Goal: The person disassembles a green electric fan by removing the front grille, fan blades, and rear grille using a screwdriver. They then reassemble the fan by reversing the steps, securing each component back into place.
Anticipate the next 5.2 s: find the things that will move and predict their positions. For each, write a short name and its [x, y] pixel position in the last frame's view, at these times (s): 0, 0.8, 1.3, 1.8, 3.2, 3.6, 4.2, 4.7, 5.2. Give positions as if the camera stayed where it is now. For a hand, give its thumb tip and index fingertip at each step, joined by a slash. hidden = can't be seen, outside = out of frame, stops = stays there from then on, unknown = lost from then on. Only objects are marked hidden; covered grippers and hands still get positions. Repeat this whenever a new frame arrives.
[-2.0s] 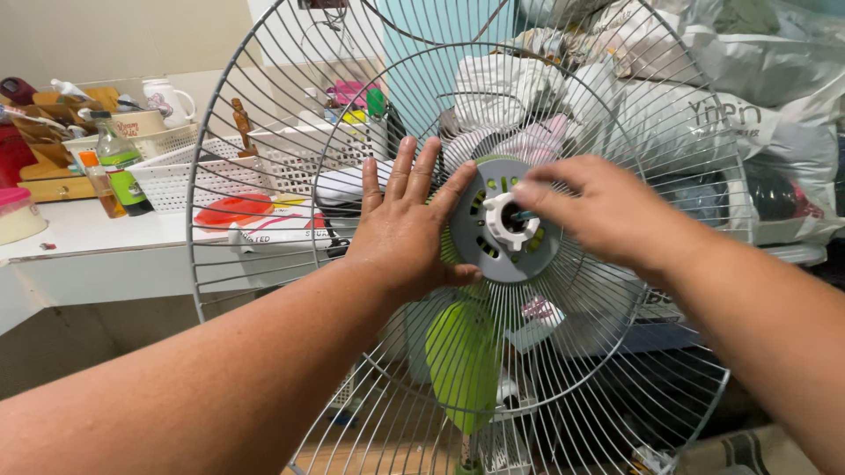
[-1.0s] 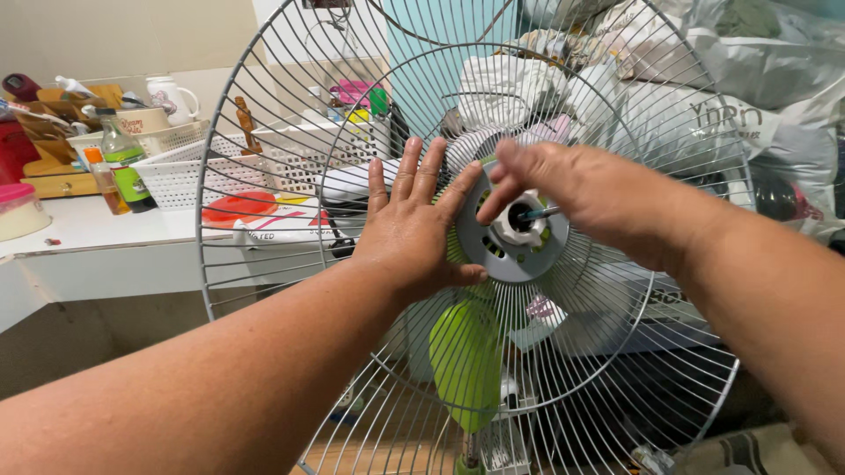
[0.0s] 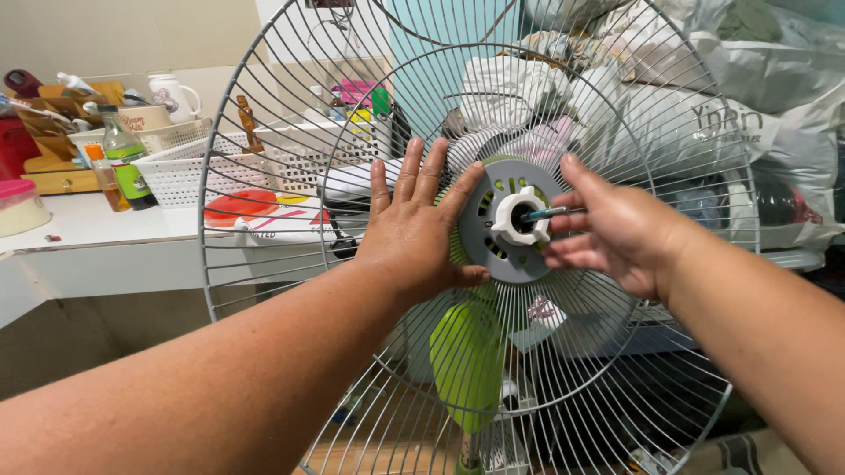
white plastic lock nut: [520, 219] [522, 221] [522, 221] [523, 218] [524, 222] [530, 215] [602, 193] [601, 219] [558, 203]
right hand: [576, 158]/[555, 204] [644, 80]/[622, 101] [590, 96]/[582, 94] [597, 93]/[590, 100] [518, 249]/[550, 198] [514, 248]/[539, 189] [579, 212]/[623, 173] [586, 175]/[579, 173] [527, 222]/[529, 206]

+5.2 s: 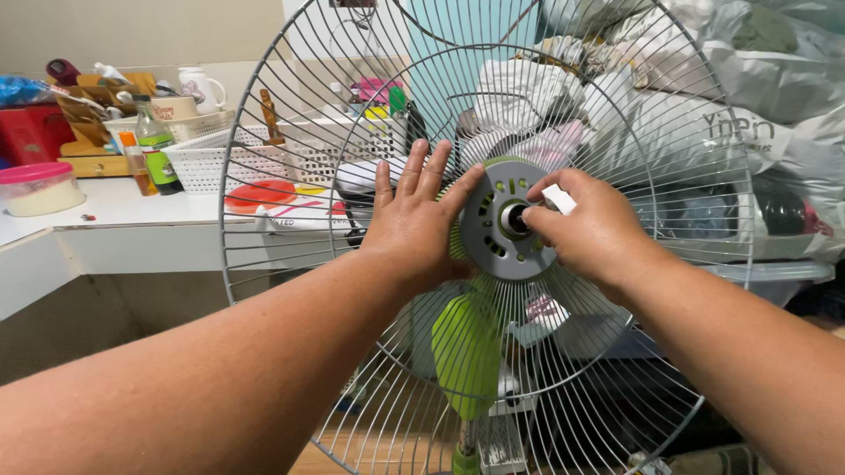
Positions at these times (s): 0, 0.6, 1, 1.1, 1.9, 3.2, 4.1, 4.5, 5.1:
white plastic lock nut: [558, 199] hidden hidden hidden [787, 159] [652, 293] [571, 304] [601, 272] [506, 261]
rear wire fan grille with grey hub: [512, 219] [522, 227] [513, 224] [511, 223] [533, 225] [483, 254] [513, 227] [534, 204] [206, 134]
left hand: [473, 282]/[480, 167] [463, 282]/[483, 175] [467, 285]/[465, 173] [466, 281]/[463, 172] [305, 222]/[187, 142] [192, 400]/[224, 394] outside/[272, 437] outside/[255, 467] unknown
right hand: [527, 217]/[530, 202] [558, 200]/[549, 212] [642, 217]/[620, 215] [646, 217]/[623, 214] [737, 167]/[789, 135] [623, 303]/[623, 277] [544, 312]/[556, 271] [565, 284]/[590, 226] [432, 286]/[474, 166]

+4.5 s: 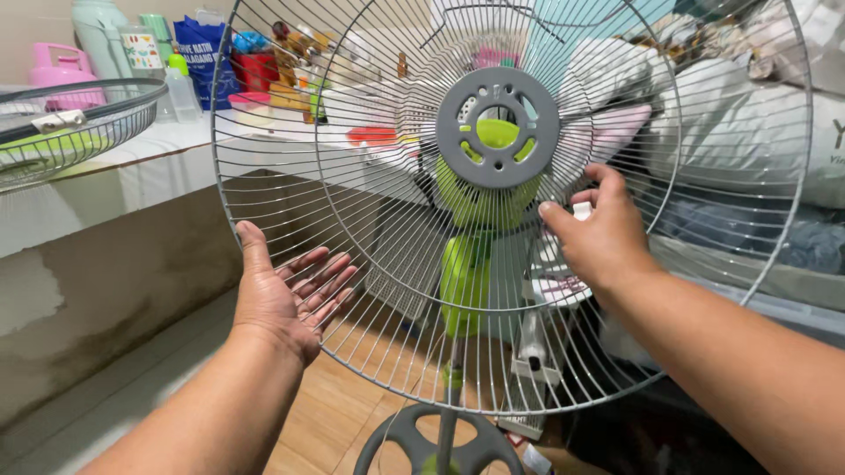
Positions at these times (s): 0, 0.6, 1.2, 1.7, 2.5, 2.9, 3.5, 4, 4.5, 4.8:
white plastic lock nut: [582, 210] [416, 151] outside outside outside outside outside outside outside outside
rear wire fan grille with grey hub: [498, 128] [369, 59] outside outside outside outside outside outside outside outside
left hand: [237, 220]/[322, 254] [50, 197]/[190, 228] outside outside outside outside outside outside outside outside
right hand: [546, 210]/[587, 176] [414, 156]/[457, 97] outside outside outside outside outside outside outside outside

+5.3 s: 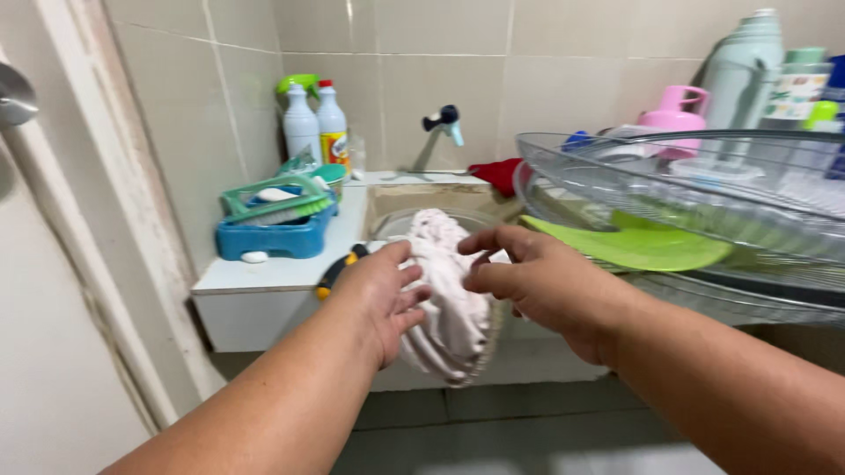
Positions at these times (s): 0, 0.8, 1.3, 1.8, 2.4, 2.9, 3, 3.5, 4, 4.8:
white plastic lock nut: [499, 259] [376, 255] [382, 259] [390, 265] [390, 265] [390, 265] [390, 265] [390, 265] [390, 265] hidden
black and yellow screwdriver: [346, 265] [346, 265] [346, 265] [346, 265] [346, 265] [346, 265] [346, 265] [377, 257] [359, 248] hidden
left hand: [405, 245]/[411, 251] [368, 275]/[359, 255] [427, 224]/[427, 195] [755, 335]/[768, 295] unknown
right hand: [468, 275]/[463, 258] [377, 272]/[383, 245] [417, 272]/[425, 217] [675, 376]/[701, 315] unknown

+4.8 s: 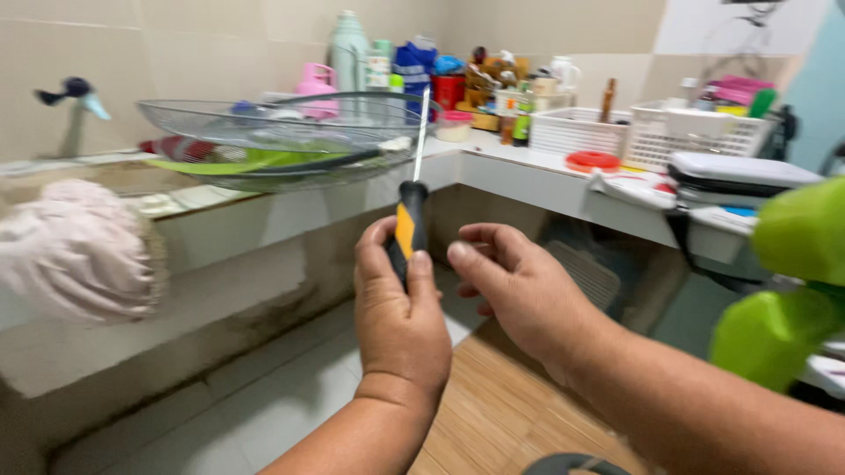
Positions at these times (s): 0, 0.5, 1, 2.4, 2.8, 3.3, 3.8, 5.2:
black and yellow screwdriver: [411, 211] [751, 191] outside outside outside outside outside outside
left hand: [420, 258]/[398, 223] [692, 240]/[691, 224] [760, 219]/[769, 230] [787, 225]/[726, 215] [807, 209]/[790, 166] [798, 201]/[797, 170] [792, 203]/[791, 173] [791, 211]/[797, 176]
right hand: [459, 254]/[457, 241] [719, 212]/[703, 220] outside/[844, 213] outside outside outside outside outside

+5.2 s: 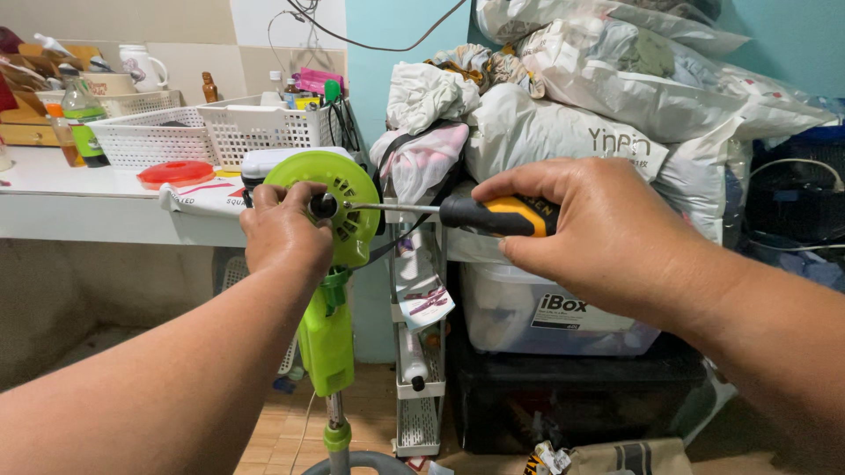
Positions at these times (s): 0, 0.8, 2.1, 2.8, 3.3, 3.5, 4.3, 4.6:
black and yellow screwdriver: [465, 212] [447, 199] [458, 199] [458, 193] [467, 204] [458, 197] stops
left hand: [329, 231]/[322, 193] [335, 230]/[328, 191] [350, 242]/[345, 196] [350, 239]/[344, 196] [347, 233]/[332, 192] stops
right hand: [505, 249]/[486, 208] [496, 230]/[480, 185] [496, 228]/[492, 183] [493, 220]/[491, 181] [491, 209]/[494, 194] [486, 200]/[489, 188] stops

